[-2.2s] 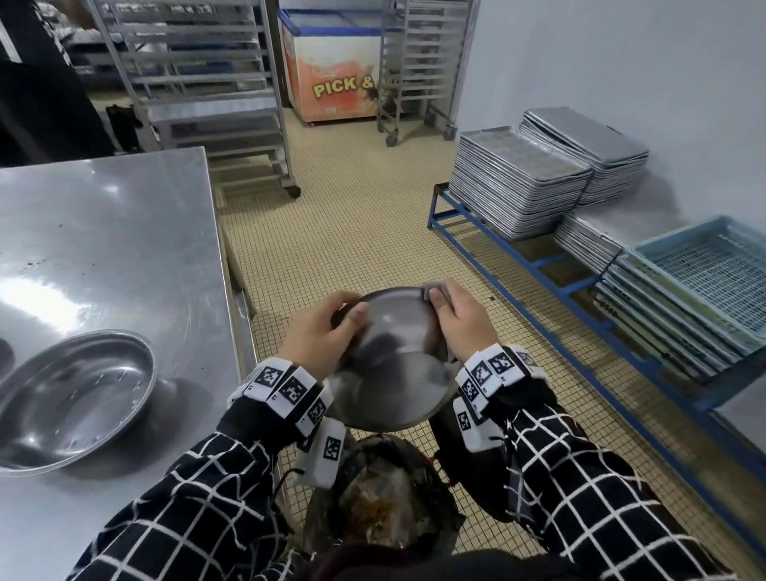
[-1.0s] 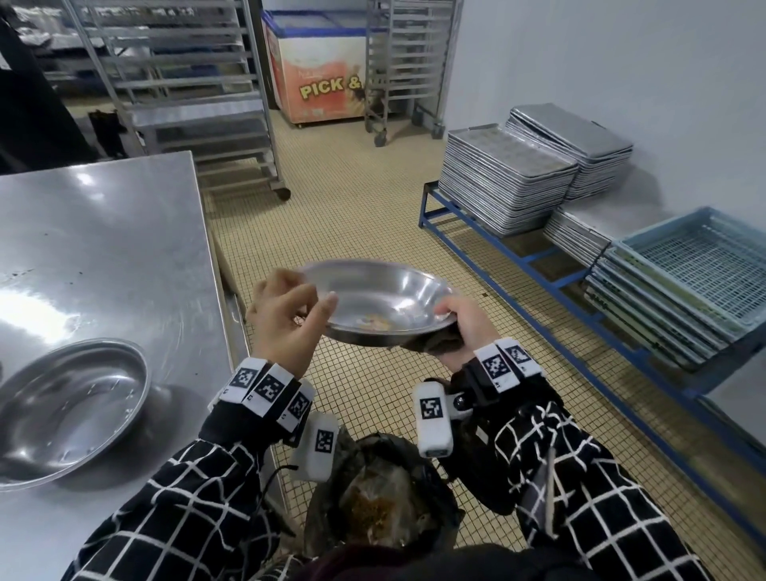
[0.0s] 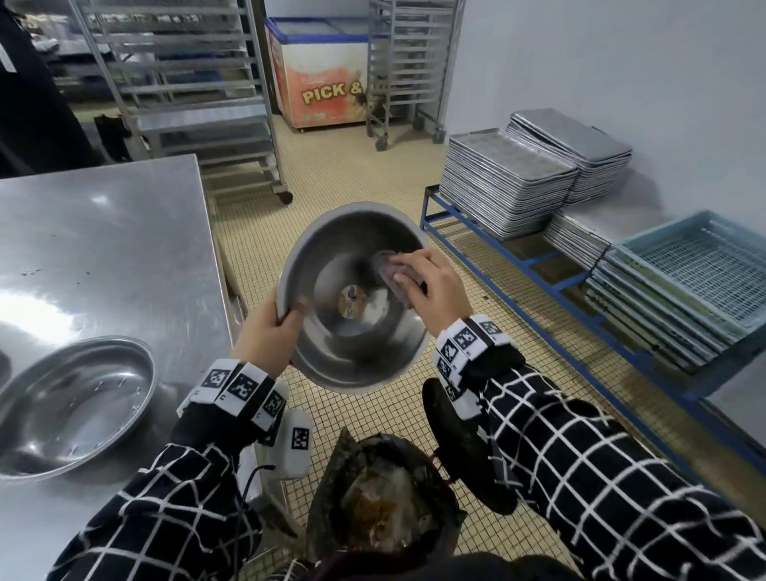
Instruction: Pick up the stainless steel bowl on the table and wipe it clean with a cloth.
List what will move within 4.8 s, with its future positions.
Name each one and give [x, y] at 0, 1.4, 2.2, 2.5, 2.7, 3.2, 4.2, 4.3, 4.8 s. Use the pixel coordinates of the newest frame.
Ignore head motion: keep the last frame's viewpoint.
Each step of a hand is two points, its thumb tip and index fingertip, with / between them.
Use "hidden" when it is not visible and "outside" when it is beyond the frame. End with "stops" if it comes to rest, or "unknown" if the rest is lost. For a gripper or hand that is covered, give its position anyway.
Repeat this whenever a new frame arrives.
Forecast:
shallow steel bowl with round sticker inside: [356, 297] [357, 247] [358, 237] [337, 248] [346, 261] [349, 252] [324, 264] [328, 267] [340, 275]
small gray-brown cloth: [394, 274] [339, 322] [342, 304] [412, 298] [423, 272] [440, 274] [349, 308] [368, 301] [407, 278]
left hand: [307, 295]/[316, 297] [304, 263]/[308, 260] [309, 253]/[307, 249] [293, 261]/[296, 255] [293, 271]/[302, 269] [326, 306]/[284, 269] [278, 280]/[277, 265] [281, 281]/[280, 265] [287, 283]/[293, 278]
right hand: [399, 276]/[396, 259] [351, 321]/[343, 312] [335, 329]/[333, 299] [391, 313]/[405, 287] [412, 281]/[423, 270] [422, 273]/[432, 269] [343, 333]/[339, 310] [359, 329]/[353, 308] [392, 304]/[400, 276]

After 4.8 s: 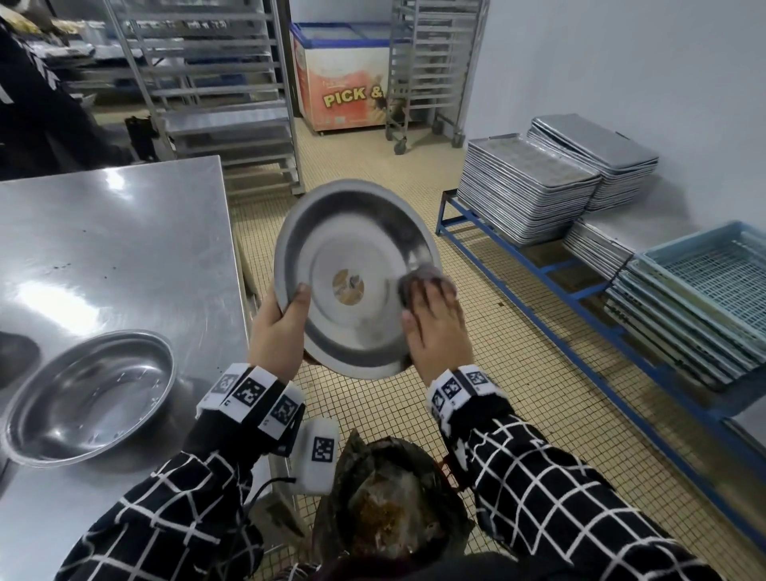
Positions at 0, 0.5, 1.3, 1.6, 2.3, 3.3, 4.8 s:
shallow steel bowl with round sticker inside: [357, 278] [364, 283] [337, 259] [338, 261] [345, 253] [355, 248] [350, 268]
small gray-brown cloth: [423, 283] [463, 265] [338, 297] [356, 315] [410, 274] [452, 269] [397, 312]
left hand: [305, 284]/[310, 279] [304, 292]/[302, 280] [284, 289]/[289, 283] [282, 274]/[291, 271] [288, 253]/[297, 252] [332, 299]/[325, 290] [301, 280]/[308, 273]
right hand: [407, 308]/[416, 281] [446, 270]/[454, 266] [338, 320]/[338, 290] [347, 342]/[345, 311] [387, 298]/[393, 269] [445, 260]/[442, 271] [386, 330]/[383, 305]

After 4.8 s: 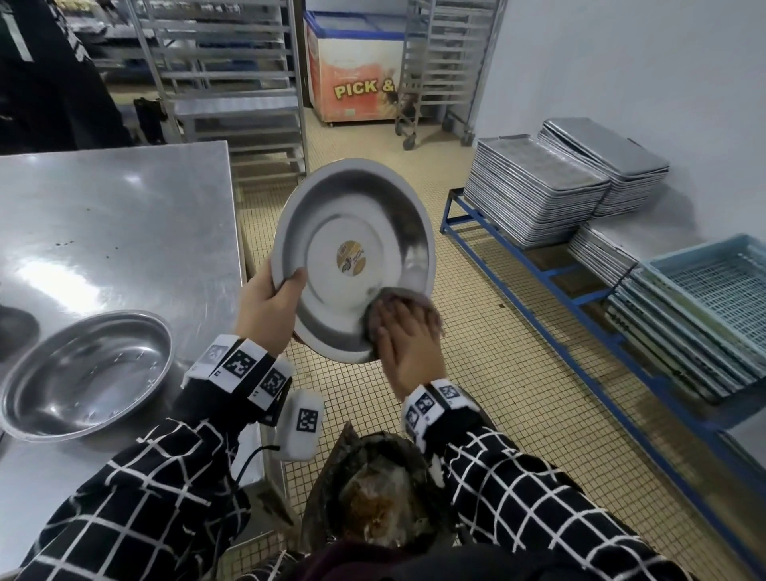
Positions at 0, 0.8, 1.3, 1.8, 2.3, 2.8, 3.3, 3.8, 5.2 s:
shallow steel bowl with round sticker inside: [353, 259] [359, 255] [315, 248] [325, 252] [326, 263] [336, 300] [344, 288] [361, 302] [365, 283]
small gray-brown cloth: [397, 307] [444, 285] [408, 292] [340, 314] [355, 319] [409, 260] [438, 287] [447, 264] [462, 260]
left hand: [303, 268]/[311, 262] [317, 290]/[301, 270] [269, 283]/[273, 284] [264, 268]/[270, 271] [263, 266]/[275, 276] [270, 287]/[275, 301] [277, 284]/[290, 292] [293, 285]/[306, 298] [299, 270]/[317, 281]
right hand: [386, 324]/[384, 299] [427, 281]/[429, 292] [404, 286]/[404, 279] [334, 338]/[325, 310] [339, 344]/[333, 318] [411, 273]/[418, 245] [428, 286]/[431, 295] [438, 267]/[438, 276] [446, 262]/[448, 264]

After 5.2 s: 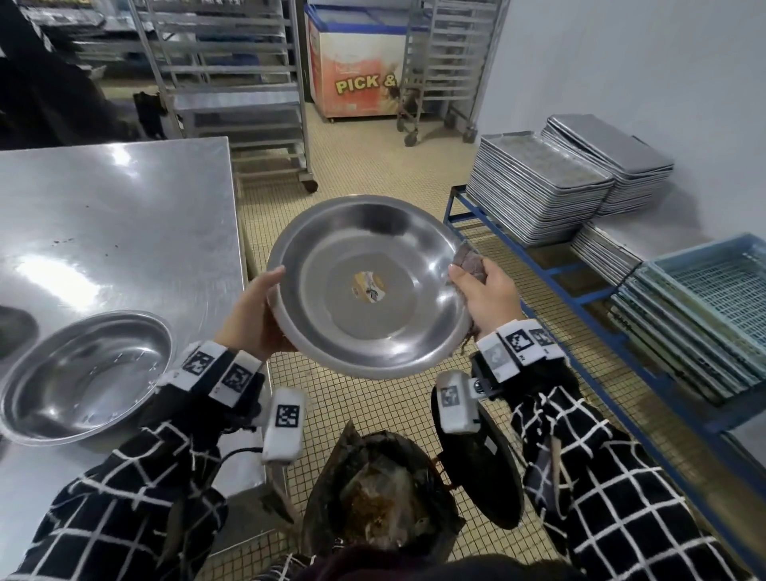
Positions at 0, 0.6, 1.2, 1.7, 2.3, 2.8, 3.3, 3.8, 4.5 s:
shallow steel bowl with round sticker inside: [370, 285] [357, 259] [350, 269] [350, 266] [358, 266] [334, 277] [153, 276] [87, 257] [100, 260]
small gray-brown cloth: [469, 262] [452, 282] [454, 254] [452, 245] [462, 268] [429, 283] [261, 251] [174, 240] [183, 244]
left hand: [302, 272]/[320, 283] [317, 291]/[333, 304] [281, 281]/[305, 287] [279, 267]/[303, 266] [285, 285]/[293, 280] [306, 325]/[310, 332] [70, 306]/[56, 294] [25, 286]/[20, 286] [48, 286]/[36, 292]
right hand: [453, 265]/[455, 266] [438, 278]/[447, 273] [438, 256]/[438, 262] [437, 250]/[439, 255] [446, 267]/[452, 270] [408, 287]/[417, 279] [245, 266]/[254, 261] [161, 246]/[170, 249] [178, 246]/[181, 250]

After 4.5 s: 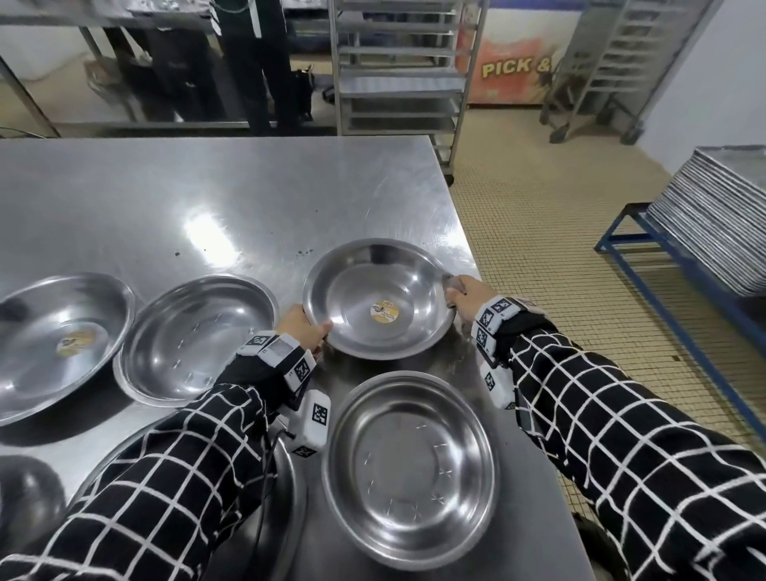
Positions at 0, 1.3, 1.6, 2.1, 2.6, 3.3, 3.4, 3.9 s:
small gray-brown cloth: [455, 287] [217, 486] [230, 563] outside outside outside outside outside
deep steel bowl with barcode label on base: [227, 509] outside outside outside outside outside [738, 569] [682, 499]
left hand: [331, 322]/[321, 328] outside outside outside outside outside/[596, 576] [625, 558]/[620, 546] [608, 487]/[586, 478]
right hand: [451, 289]/[449, 293] [228, 502]/[211, 491] [254, 580]/[225, 552] outside/[262, 572] outside outside outside outside

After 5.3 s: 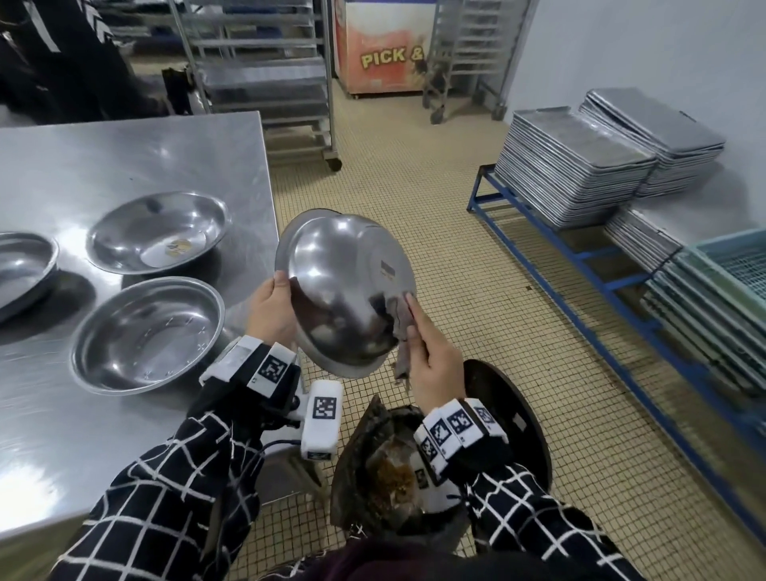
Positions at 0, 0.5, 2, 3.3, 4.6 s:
small gray-brown cloth: [401, 326] [422, 271] [450, 327] [459, 252] [458, 284]
deep steel bowl with barcode label on base: [343, 291] [345, 279] [373, 302] [406, 313] [405, 329]
left hand: [285, 264]/[304, 274] [272, 254]/[298, 269] [306, 274]/[323, 281] [378, 254]/[378, 281] [382, 269]/[381, 294]
right hand: [403, 329]/[406, 294] [424, 286]/[441, 250] [458, 311]/[462, 290] [464, 261]/[460, 254] [430, 295]/[430, 272]

